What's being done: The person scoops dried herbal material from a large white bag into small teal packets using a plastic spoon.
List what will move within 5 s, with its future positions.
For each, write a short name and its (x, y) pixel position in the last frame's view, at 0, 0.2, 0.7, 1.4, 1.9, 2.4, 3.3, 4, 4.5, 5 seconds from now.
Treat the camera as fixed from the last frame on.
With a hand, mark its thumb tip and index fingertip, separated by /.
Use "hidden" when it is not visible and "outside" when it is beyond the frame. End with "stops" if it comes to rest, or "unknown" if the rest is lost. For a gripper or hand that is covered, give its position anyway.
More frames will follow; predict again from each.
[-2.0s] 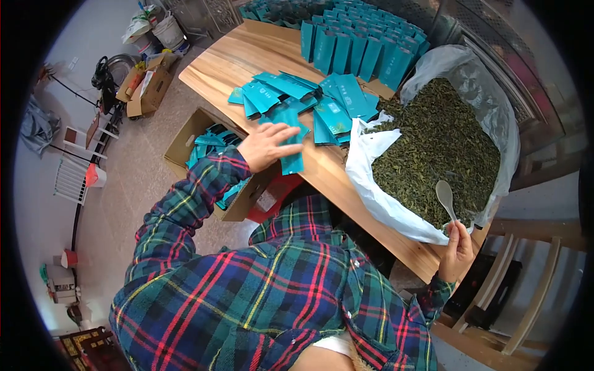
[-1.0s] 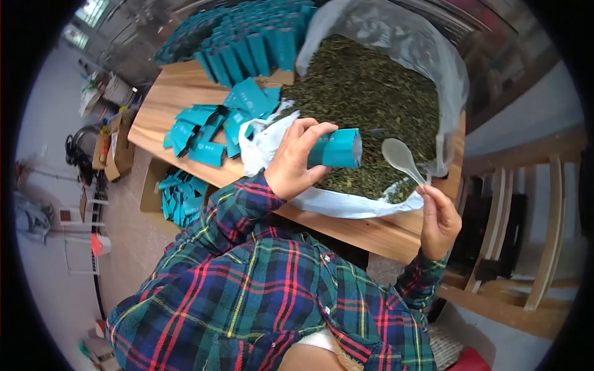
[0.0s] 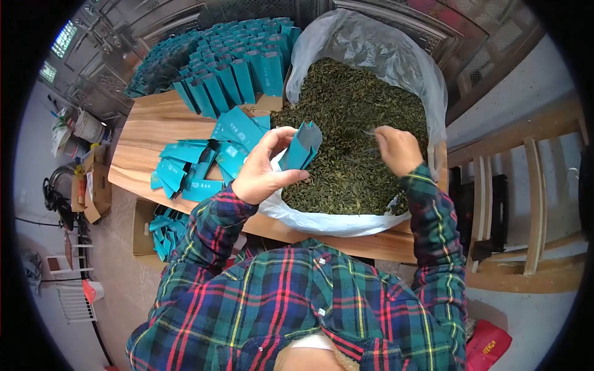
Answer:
translucent plastic spoon: (368, 133) (358, 123) (380, 111) (373, 112) (393, 117) (355, 132) (382, 101) (402, 90) (390, 147) (394, 153)
teal packet: (301, 148) (296, 135) (323, 109) (354, 115) (325, 115) (308, 120) (366, 107) (360, 117) (209, 167) (214, 184)
left hand: (307, 176)/(300, 134) (301, 163)/(294, 120) (317, 130)/(319, 96) (349, 138)/(346, 104) (333, 135)/(327, 103) (314, 142)/(302, 104) (357, 125)/(356, 92) (367, 129)/(357, 100) (228, 189)/(208, 149) (229, 194)/(206, 172)
right hand: (381, 136)/(380, 132) (368, 127)/(367, 122) (406, 120)/(401, 115) (403, 125)/(385, 116) (416, 126)/(411, 121) (369, 132)/(366, 130) (396, 106)/(390, 100) (432, 115)/(426, 104) (414, 171)/(412, 162) (415, 180)/(414, 169)

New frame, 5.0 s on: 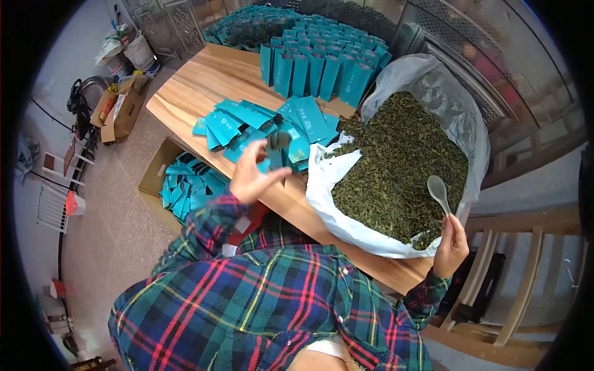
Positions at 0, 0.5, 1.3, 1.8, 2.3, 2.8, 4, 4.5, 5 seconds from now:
translucent plastic spoon: (440, 195) (437, 215) (433, 213) (423, 204) (428, 200) (420, 219) (421, 157) (445, 162) (436, 161)
teal packet: (278, 154) (344, 82) (344, 87) stops
teal packet: (223, 126) (223, 126) (223, 126) (228, 131) (380, 185) (400, 208) (390, 160) (408, 146) (409, 159)
left hand: (289, 170)/(276, 140) (354, 91)/(333, 77) (206, 119)/(208, 111) (216, 136)/(235, 118) (362, 204)/(382, 168) (381, 219)/(399, 192) (378, 179)/(385, 146) (395, 161)/(403, 135) (401, 172)/(409, 146)
right hand: (449, 223)/(451, 214) (445, 242)/(446, 234) (441, 239)/(442, 232) (434, 231)/(436, 222) (445, 234)/(444, 223) (428, 238)/(426, 227) (432, 164)/(432, 161) (465, 175)/(460, 170) (446, 174)/(446, 164)

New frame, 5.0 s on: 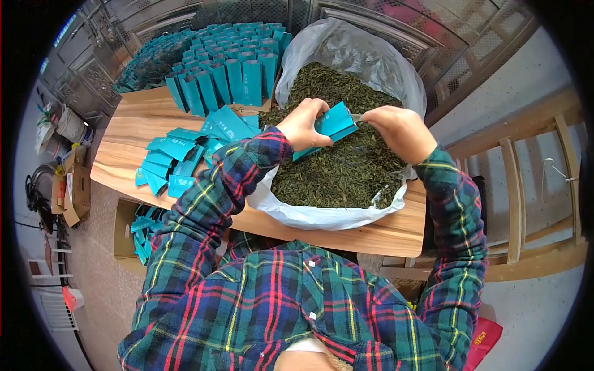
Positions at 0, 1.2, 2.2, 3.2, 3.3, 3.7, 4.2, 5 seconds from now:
translucent plastic spoon: (357, 118) (340, 124) (365, 99) (375, 145) (377, 145) (378, 150) (380, 158) (377, 160)
teal packet: (329, 127) (310, 134) (336, 117) (224, 195) (223, 193) (220, 98) (256, 80) (254, 85)
left hand: (329, 143)/(328, 114) (315, 150)/(304, 117) (342, 128)/(333, 99) (235, 205)/(211, 184) (234, 206)/(211, 184) (235, 103)/(210, 91) (269, 85)/(241, 78) (179, 166)/(177, 161)
right hand: (373, 126)/(368, 116) (351, 125)/(349, 121) (395, 118)/(386, 108) (397, 167)/(397, 158) (399, 168)/(397, 158) (398, 174)/(398, 164) (399, 180)/(399, 171) (397, 183)/(395, 174)

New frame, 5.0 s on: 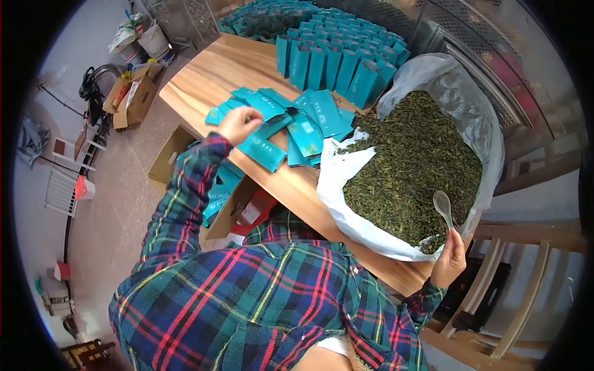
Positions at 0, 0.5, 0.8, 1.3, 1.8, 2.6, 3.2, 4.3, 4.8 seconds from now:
translucent plastic spoon: (444, 209) (442, 208) (440, 207) (442, 214) (426, 216) (424, 163) (461, 163) (453, 145) (457, 152)
teal packet: (263, 152) (260, 160) (289, 157) (418, 202) (418, 212) (415, 164) (431, 151) (414, 149) (418, 141)
left hand: (261, 125)/(261, 119) (255, 161)/(271, 143) (275, 166)/(290, 134) (386, 207)/(404, 176) (389, 216)/(406, 189) (393, 186)/(401, 149) (413, 166)/(421, 135) (402, 168)/(409, 134) (409, 157)/(415, 123)
right hand: (450, 238)/(453, 229) (448, 239)/(452, 229) (449, 236)/(452, 228) (454, 246)/(457, 237) (437, 232)/(434, 224) (438, 170)/(434, 166) (486, 176)/(481, 168) (459, 153)/(457, 147) (470, 159)/(466, 155)

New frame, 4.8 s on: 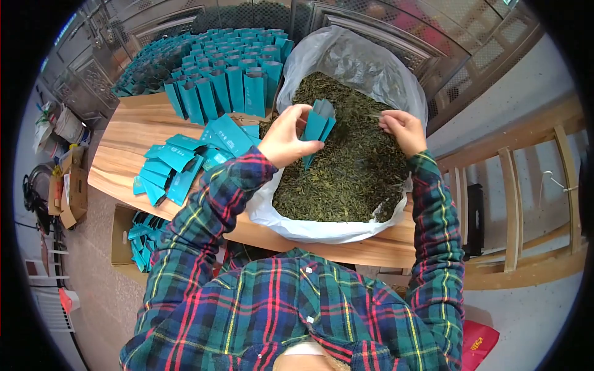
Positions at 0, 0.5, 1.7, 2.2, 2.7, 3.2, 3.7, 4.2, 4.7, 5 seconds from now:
translucent plastic spoon: (369, 115) (377, 116) (376, 157) (371, 168) (376, 182) (380, 182) (370, 181) (365, 186) (356, 185) (379, 183)
teal packet: (317, 128) (339, 120) (240, 123) (219, 208) (236, 91) (238, 96) stops
teal packet: hidden hidden hidden (152, 191) (152, 191) (152, 191) (152, 191) (163, 188) (159, 183) (268, 194)
left hand: (318, 145)/(312, 110) (332, 137)/(333, 108) (257, 154)/(237, 110) (230, 220)/(208, 199) (249, 97)/(225, 90) (216, 123)/(206, 112) (138, 196)/(137, 190) (155, 190)/(164, 175) (161, 189)/(161, 164) (264, 211)/(260, 171)
right hand: (385, 116)/(380, 113) (407, 115)/(401, 108) (400, 175)/(398, 166) (395, 195)/(392, 184) (398, 207)/(396, 197) (400, 205)/(398, 197) (392, 204)/(390, 196) (387, 210)/(386, 200) (380, 207)/(379, 198) (401, 204)/(400, 197)

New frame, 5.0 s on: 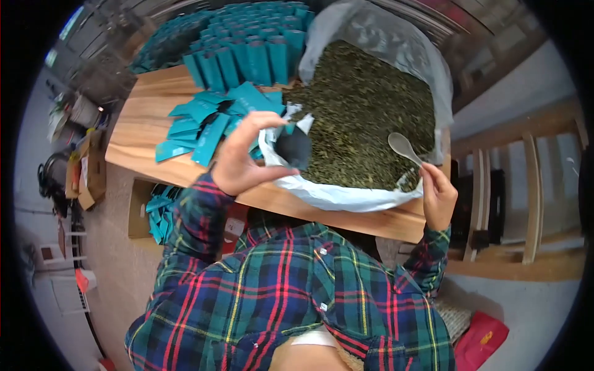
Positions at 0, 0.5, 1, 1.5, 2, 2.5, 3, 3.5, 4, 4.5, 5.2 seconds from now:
translucent plastic spoon: (405, 149) (390, 166) (391, 137) (390, 124) (398, 112) (372, 136) (392, 114) (402, 101) (399, 106) (398, 105) (411, 109)
teal packet: (291, 147) (333, 150) (345, 135) (356, 131) (352, 123) (327, 122) (344, 116) (360, 120) (360, 120) (366, 125) (341, 101)
left hand: (286, 168)/(283, 124) (333, 175)/(326, 137) (343, 155)/(340, 120) (354, 151)/(348, 117) (354, 145)/(345, 112) (334, 148)/(323, 109) (347, 139)/(339, 102) (360, 138)/(357, 104) (360, 138)/(356, 105) (369, 139)/(365, 106) (350, 118)/(335, 78)
right hand: (428, 172)/(426, 165) (404, 177)/(403, 171) (414, 150)/(409, 145) (417, 131)/(411, 124) (424, 144)/(420, 133) (387, 144)/(384, 138) (420, 126)/(414, 120) (431, 106)/(423, 101) (422, 111)/(415, 104) (430, 123)/(418, 112) (441, 131)/(440, 121)

